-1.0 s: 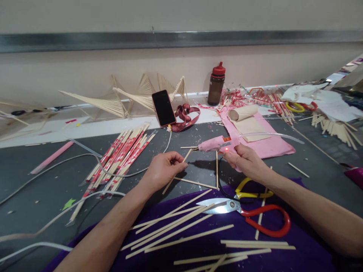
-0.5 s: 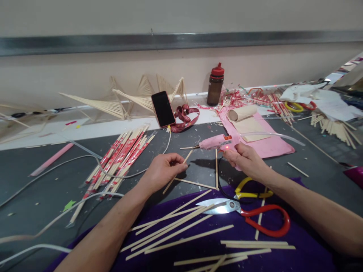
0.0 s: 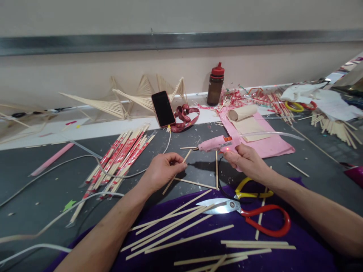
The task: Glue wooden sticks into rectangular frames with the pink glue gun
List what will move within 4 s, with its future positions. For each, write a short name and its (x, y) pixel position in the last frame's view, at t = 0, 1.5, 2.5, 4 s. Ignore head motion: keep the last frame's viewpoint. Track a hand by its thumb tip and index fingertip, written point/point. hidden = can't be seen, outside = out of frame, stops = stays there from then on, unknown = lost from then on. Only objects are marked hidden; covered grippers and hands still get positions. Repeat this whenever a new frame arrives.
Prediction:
pink glue gun: (220, 144) (252, 131) stops
wooden stick: (177, 172) (172, 168) (170, 166) (171, 170)
left hand: (188, 166)/(185, 167) (184, 160)/(179, 163) (178, 159)/(174, 158) (178, 159)/(179, 151)
right hand: (225, 153)/(234, 163) (252, 131)/(259, 137) (197, 147)/(198, 147) (198, 148)/(198, 149)

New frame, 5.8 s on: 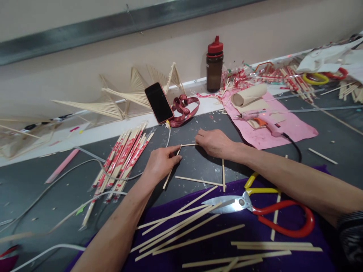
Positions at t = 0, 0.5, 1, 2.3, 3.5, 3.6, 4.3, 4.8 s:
wooden stick: (223, 170) (224, 164) (224, 165) (214, 163) (217, 165) (217, 166) (215, 155) (215, 152)
left hand: (181, 156)/(180, 147) (182, 153)/(177, 146) (180, 157)/(174, 160) (181, 154)/(178, 155) (178, 165)/(171, 170) (178, 167)/(168, 172) (178, 163)/(171, 170) (175, 153)/(172, 156)
right hand: (202, 143)/(199, 144) (215, 125)/(211, 127) (225, 140)/(224, 140) (224, 141)/(224, 142) (223, 159)/(218, 161) (223, 159)/(219, 162) (218, 152)/(214, 153) (224, 136)/(219, 136)

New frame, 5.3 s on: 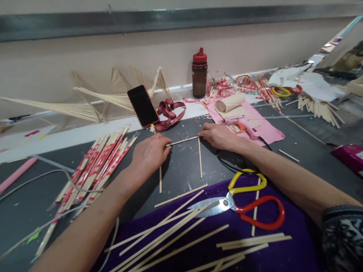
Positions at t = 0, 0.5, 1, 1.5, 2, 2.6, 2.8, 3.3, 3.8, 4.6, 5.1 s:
wooden stick: (181, 195) (181, 195) (181, 195) (181, 195) (181, 195) (181, 195) (181, 195) (182, 194) (178, 181) (179, 180) (176, 179)
left hand: (169, 147)/(169, 144) (172, 142)/(171, 144) (165, 152)/(166, 151) (157, 189)/(165, 183) (158, 190)/(163, 186) (158, 186)/(161, 186) (162, 192)/(165, 191) (168, 198)/(166, 201) (163, 190)/(160, 189) (167, 196)/(165, 198) (169, 194)/(168, 195)
right hand: (204, 136)/(200, 138) (204, 137)/(198, 138) (206, 141)/(201, 141) (202, 169)/(201, 174) (191, 191)/(195, 190) (192, 187)/(193, 187) (195, 179)/(197, 180) (200, 166)/(200, 169) (203, 176)/(202, 179) (198, 170)/(203, 170) (206, 115)/(209, 121)

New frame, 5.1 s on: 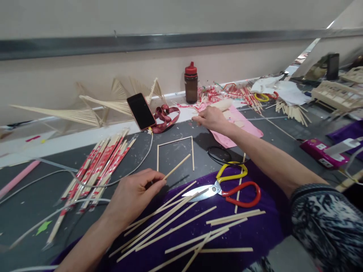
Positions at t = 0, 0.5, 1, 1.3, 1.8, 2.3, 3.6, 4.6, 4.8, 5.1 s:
pink glue gun: (229, 126) (229, 126) (230, 125) (227, 114) (213, 103) (195, 135) stops
wooden stick: (172, 171) (174, 173) (176, 173) (176, 174) (169, 169) (160, 166) stops
left hand: (167, 182)/(166, 184) (168, 183)/(169, 185) (169, 184)/(171, 185) (169, 184)/(171, 184) (161, 178)/(163, 178) (146, 174)/(151, 170) (148, 173)/(151, 169) (144, 175)/(151, 172) stops
right hand: (197, 118)/(200, 123) (223, 113)/(226, 117) (232, 130)/(236, 129) (233, 122)/(232, 119) (213, 117)/(211, 116) (200, 140)/(204, 144) (199, 139)/(209, 142) (201, 143)/(208, 143) (199, 143)/(206, 144) (199, 144)/(207, 146)

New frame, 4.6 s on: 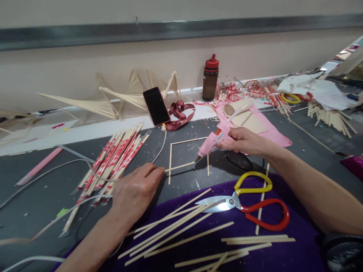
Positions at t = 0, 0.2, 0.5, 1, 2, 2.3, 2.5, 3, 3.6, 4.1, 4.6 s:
pink glue gun: (216, 138) (214, 139) (214, 140) (214, 140) (214, 140) (214, 140) (215, 140) (242, 115) (248, 116) (267, 108) (253, 118)
wooden stick: (174, 168) (174, 169) (175, 169) (175, 170) (176, 170) (175, 170) (175, 170) (179, 171) (188, 182) stops
left hand: (156, 175)/(163, 171) (156, 175)/(163, 172) (157, 176)/(163, 174) (158, 176)/(163, 175) (159, 177)/(164, 177) (158, 178)/(164, 177) (159, 177)/(163, 177) (168, 180)/(168, 175) (179, 188)/(179, 184) stops
right hand: (220, 147)/(227, 147) (219, 148)/(225, 149) (219, 148)/(225, 151) (219, 149)/(224, 150) (219, 149)/(222, 152) (219, 149)/(221, 152) (219, 149)/(224, 150) (244, 120)/(251, 122) (246, 119)/(254, 125) (262, 113)/(269, 121) (252, 123)/(260, 129)

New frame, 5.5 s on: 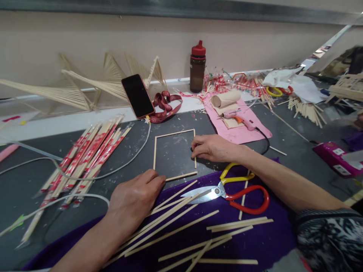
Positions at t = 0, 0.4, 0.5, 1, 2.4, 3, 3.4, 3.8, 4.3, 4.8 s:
left hand: (159, 184)/(165, 182) (159, 185)/(168, 179) (159, 185)/(169, 179) (164, 182)/(168, 179) (165, 180)/(167, 181) (164, 180)/(166, 182) (164, 180)/(166, 182) (164, 180)/(167, 181) (166, 178)/(165, 183) (167, 177)/(166, 181)
right hand: (198, 156)/(194, 160) (197, 156)/(195, 160) (197, 156)/(195, 160) (198, 155)/(196, 160) (197, 156)/(196, 159) (197, 155)/(197, 160) (200, 157)/(195, 161) (199, 161)/(197, 167) stops

